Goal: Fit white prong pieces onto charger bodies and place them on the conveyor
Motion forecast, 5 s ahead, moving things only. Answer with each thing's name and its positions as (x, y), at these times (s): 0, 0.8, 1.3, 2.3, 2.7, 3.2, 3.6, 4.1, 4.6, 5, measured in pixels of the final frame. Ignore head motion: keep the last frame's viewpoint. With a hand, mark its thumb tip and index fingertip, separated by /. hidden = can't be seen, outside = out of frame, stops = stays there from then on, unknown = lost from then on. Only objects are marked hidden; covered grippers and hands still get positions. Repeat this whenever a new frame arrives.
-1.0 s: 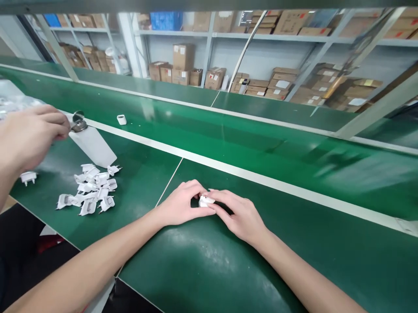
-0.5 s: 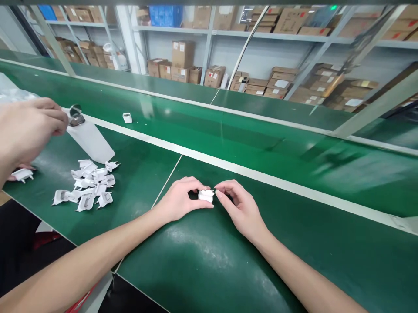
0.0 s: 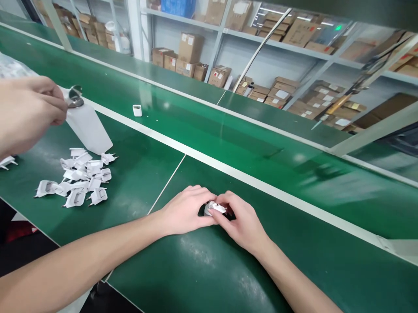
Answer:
white charger body: (210, 210) (213, 212) (208, 210) (209, 214) (203, 215) (203, 214) (203, 213) (250, 237) hidden (402, 166)
white prong piece: (218, 208) (225, 201) (212, 207) (218, 210) (207, 210) (207, 210) (209, 211) (259, 234) hidden hidden
left hand: (219, 219)/(215, 212) (220, 226)/(212, 214) (221, 224)/(214, 213) (219, 229)/(214, 216) (218, 231)/(209, 215) (219, 230)/(210, 215) (218, 229)/(209, 215) (222, 229)/(219, 210) (257, 207)/(250, 193) (230, 162)/(229, 153)
right hand: (211, 208)/(216, 208) (217, 202)/(218, 205) (217, 204)/(212, 206) (220, 211)/(224, 217) (213, 215)/(222, 221) (214, 217)/(222, 223) (211, 218)/(221, 224) (246, 190)/(246, 191) (255, 180)/(253, 184) (243, 162)/(250, 152)

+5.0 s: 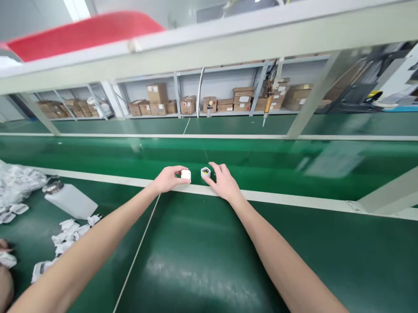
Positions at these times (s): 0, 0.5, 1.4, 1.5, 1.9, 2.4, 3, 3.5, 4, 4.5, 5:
white charger body: (186, 177) (217, 204) stops
white prong piece: (186, 172) (220, 200) stops
white charger body: (206, 173) (211, 173) (182, 236) (182, 236) (182, 236) (182, 236) (182, 236) (183, 230) stops
white prong piece: (94, 220) (94, 220) hidden hidden hidden (179, 201) (190, 213) (201, 205) (189, 226) stops
left hand: (191, 180)/(190, 173) (176, 175)/(176, 167) (113, 212)/(112, 206) (107, 212)/(109, 207) (112, 209)/(122, 206) (180, 198)/(177, 194) (188, 213)/(187, 201) (193, 237)/(185, 230) (192, 236)/(192, 226) stops
right hand: (206, 175)/(211, 165) (209, 177)/(210, 168) (185, 229)/(187, 213) (186, 229)/(187, 214) (191, 221)/(190, 212) (185, 234)/(176, 226) (189, 215)/(193, 205) (203, 201)/(203, 204) (190, 225)/(190, 223) (188, 225)/(189, 223) (188, 226)/(188, 225)

